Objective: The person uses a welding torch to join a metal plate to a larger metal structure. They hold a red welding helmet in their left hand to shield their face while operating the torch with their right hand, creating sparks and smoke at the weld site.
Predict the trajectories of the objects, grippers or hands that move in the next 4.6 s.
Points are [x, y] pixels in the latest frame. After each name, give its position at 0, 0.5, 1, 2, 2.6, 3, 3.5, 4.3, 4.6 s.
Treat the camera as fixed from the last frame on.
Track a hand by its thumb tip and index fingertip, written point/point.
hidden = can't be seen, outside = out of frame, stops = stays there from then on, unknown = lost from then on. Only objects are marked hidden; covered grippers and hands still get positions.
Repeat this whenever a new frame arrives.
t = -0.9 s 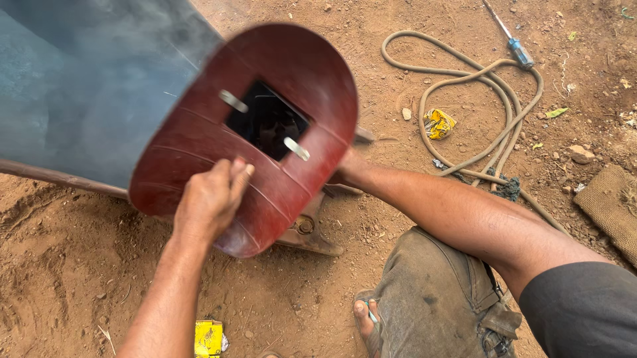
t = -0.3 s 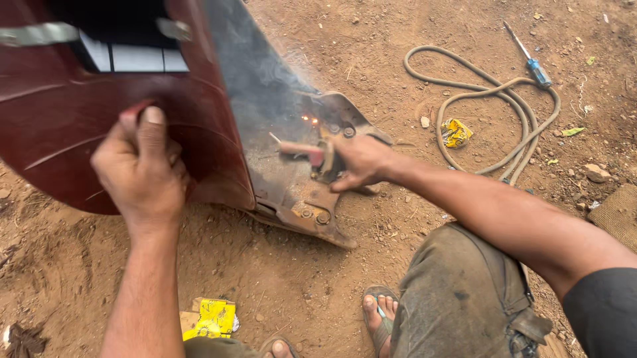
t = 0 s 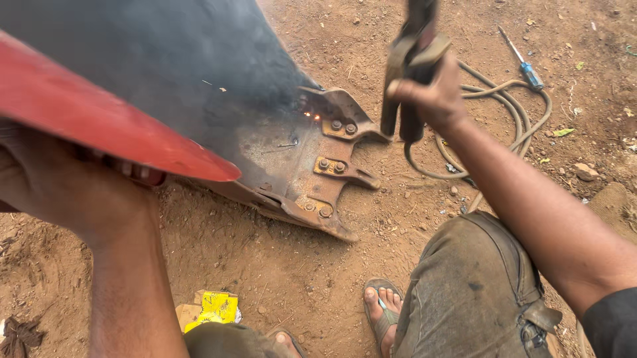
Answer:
red welding shield: [95, 119] [63, 162] outside [47, 208] [14, 219] outside outside [27, 215] [47, 212]
welding torch (electrode holder): [416, 65] [415, 88] [390, 98] [388, 101] stops
left hand: [20, 120]/[80, 148] outside/[16, 158] outside/[18, 209] outside/[17, 210] outside/[27, 206] [1, 203]/[37, 206] [9, 199]/[41, 203] outside/[32, 208] outside/[24, 209]
right hand: [389, 94]/[406, 54] [392, 110]/[419, 86] [375, 125]/[408, 93] [374, 127]/[403, 98] [373, 128]/[402, 99] [371, 131]/[399, 100] stops

